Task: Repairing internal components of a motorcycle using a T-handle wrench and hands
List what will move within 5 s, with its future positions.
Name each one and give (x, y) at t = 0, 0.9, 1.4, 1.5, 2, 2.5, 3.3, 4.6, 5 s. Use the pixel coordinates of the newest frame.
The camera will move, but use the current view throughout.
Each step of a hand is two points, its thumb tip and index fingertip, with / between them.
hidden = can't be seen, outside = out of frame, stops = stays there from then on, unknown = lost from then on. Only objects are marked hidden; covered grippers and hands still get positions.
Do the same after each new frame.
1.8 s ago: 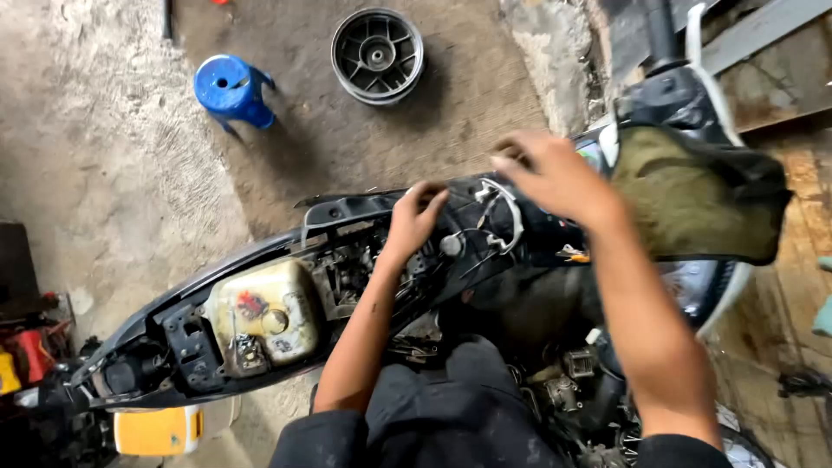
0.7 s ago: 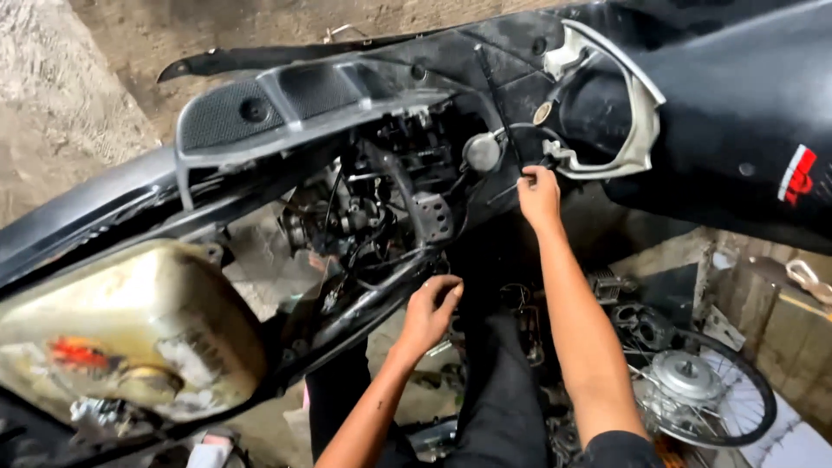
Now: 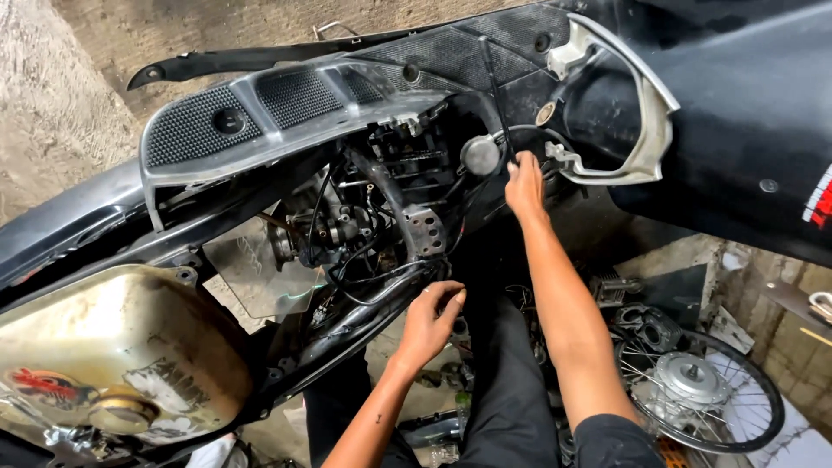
metal T-handle socket wrench: (499, 107) (569, 225) (574, 209) (567, 208) outside outside outside outside outside
left hand: (459, 290)/(463, 284) (620, 159)/(618, 146) (561, 193)/(556, 180) (545, 216)/(535, 197) (408, 323)/(414, 300) outside outside outside outside
right hand: (512, 164)/(517, 158) (547, 252)/(559, 247) (544, 252)/(543, 244) (544, 264)/(542, 247) outside/(433, 419) outside (140, 396)/(176, 327) (142, 371)/(168, 299) (104, 416)/(144, 322)

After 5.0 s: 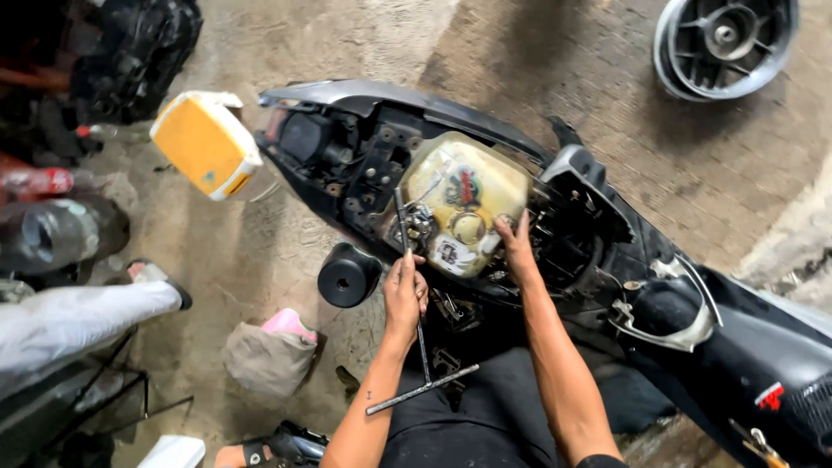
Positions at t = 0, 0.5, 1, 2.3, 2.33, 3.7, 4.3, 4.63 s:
metal T-handle socket wrench: (413, 289) (422, 294) (472, 298) (595, 306) (597, 306) (622, 335) (604, 315) (584, 286)
left hand: (407, 256)/(424, 261) (418, 260)/(434, 265) (459, 256)/(476, 265) (414, 221)/(415, 206) (420, 223)/(422, 209) (539, 220)/(535, 202) (544, 232)/(535, 228) (533, 215)/(525, 209)
right hand: (486, 214)/(519, 195) (495, 214)/(519, 203) (485, 435)/(487, 341) (627, 368)/(618, 341) (629, 369)/(619, 341) (672, 402)/(651, 369) (654, 390)/(649, 369) (639, 360)/(635, 338)

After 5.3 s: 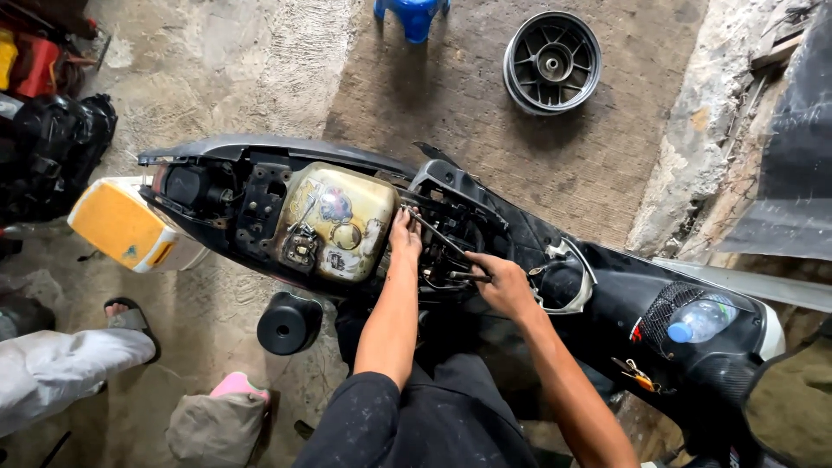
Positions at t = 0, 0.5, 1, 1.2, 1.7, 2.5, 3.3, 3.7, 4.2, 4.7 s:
metal T-handle socket wrench: (443, 239) (439, 223) (439, 223) (439, 223) (438, 218) (443, 224) (456, 239) (449, 253) (435, 286) (419, 287)
left hand: (408, 205)/(401, 201) (397, 214)/(399, 212) (395, 214)/(398, 210) (395, 214)/(399, 212) (397, 211)/(403, 209) (401, 219)/(407, 218) (402, 204)/(410, 203) (435, 221)/(442, 223) (436, 243)/(436, 252) (418, 244)/(431, 248)
right hand: (473, 267)/(466, 254) (467, 249)/(460, 238) (465, 247)/(454, 230) (466, 252)/(451, 232) (462, 225)/(458, 227) (470, 237)/(467, 232) (489, 260)/(481, 252) (460, 296)/(459, 279) (435, 250)/(433, 243) (427, 226)/(428, 223)

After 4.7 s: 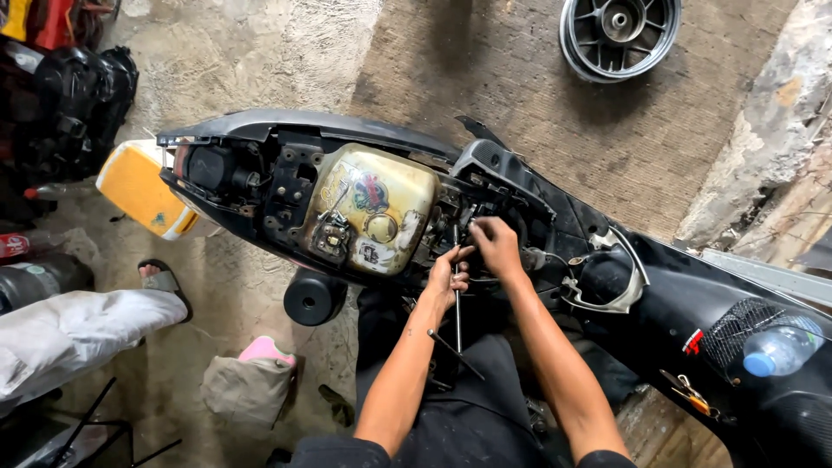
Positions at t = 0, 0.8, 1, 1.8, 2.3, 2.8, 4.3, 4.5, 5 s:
metal T-handle socket wrench: (458, 291) (445, 305) (444, 306) (443, 311) (440, 309) (440, 310) (435, 314) stops
left hand: (460, 245)/(473, 249) (460, 266)/(463, 273) (459, 266)/(460, 275) (455, 269)/(461, 272) (453, 269)/(460, 272) (452, 269)/(459, 272) (449, 277)/(455, 279) stops
right hand: (472, 226)/(472, 221) (446, 190)/(444, 187) (444, 195)/(445, 193) (444, 182)/(443, 197) (448, 197)/(451, 191) (441, 186)/(441, 204) (446, 190)/(456, 194) stops

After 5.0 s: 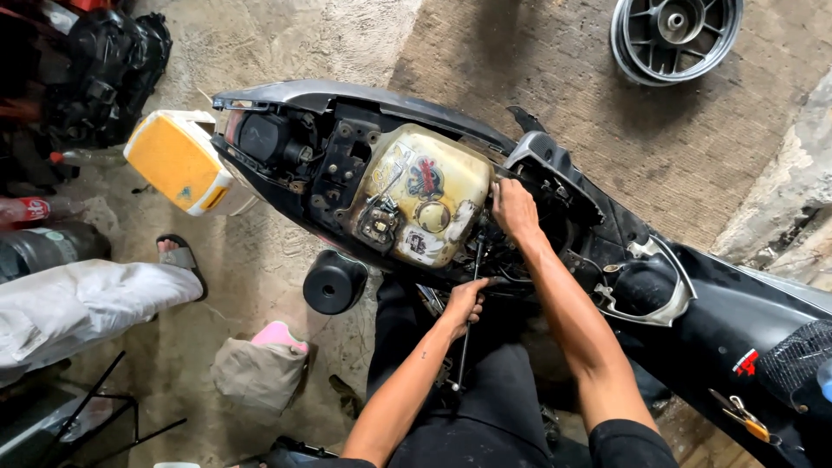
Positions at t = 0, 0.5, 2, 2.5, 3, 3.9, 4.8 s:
left hand: (487, 278)/(493, 283) (491, 278)/(495, 283) (438, 248)/(470, 254) (438, 247)/(463, 242) stops
right hand: (494, 185)/(500, 190) (503, 192)/(504, 185) (488, 188)/(482, 192) (491, 184)/(500, 193) (496, 191)/(499, 185) (495, 186)/(502, 187) (496, 180)/(496, 193)

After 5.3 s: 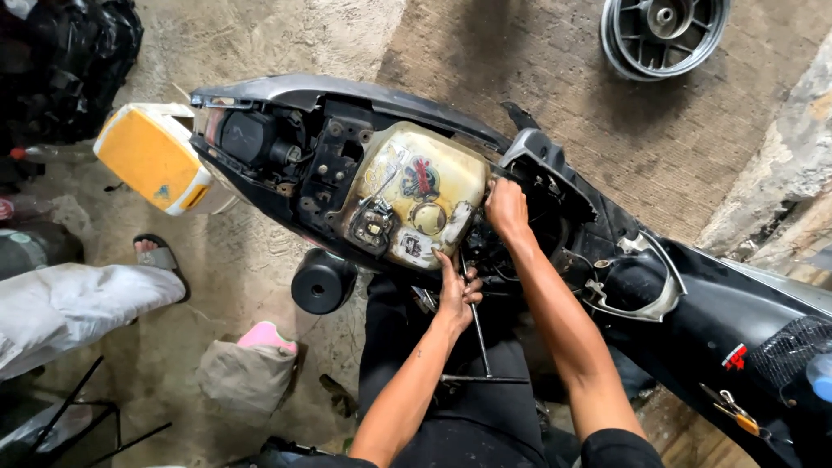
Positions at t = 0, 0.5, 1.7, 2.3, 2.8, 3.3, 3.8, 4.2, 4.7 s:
metal T-handle socket wrench: (474, 313) (482, 325) (472, 333) (471, 334) (467, 342) (471, 366) (462, 366) (459, 364) (455, 363)
left hand: (435, 250)/(461, 244) (483, 262)/(490, 256) (481, 285)/(474, 269) (483, 289)/(478, 271) (475, 297)/(479, 288) (496, 317)/(494, 302) (482, 322)/(486, 315) (474, 324)/(480, 320) (473, 324)/(472, 324)
right hand: (493, 181)/(493, 191) (490, 187)/(497, 192) (490, 187)/(495, 181) (455, 197)/(459, 189) (386, 231)/(383, 224) (466, 259)/(467, 252) (443, 271)/(444, 267) (440, 272)/(448, 267) (447, 270)/(451, 277)

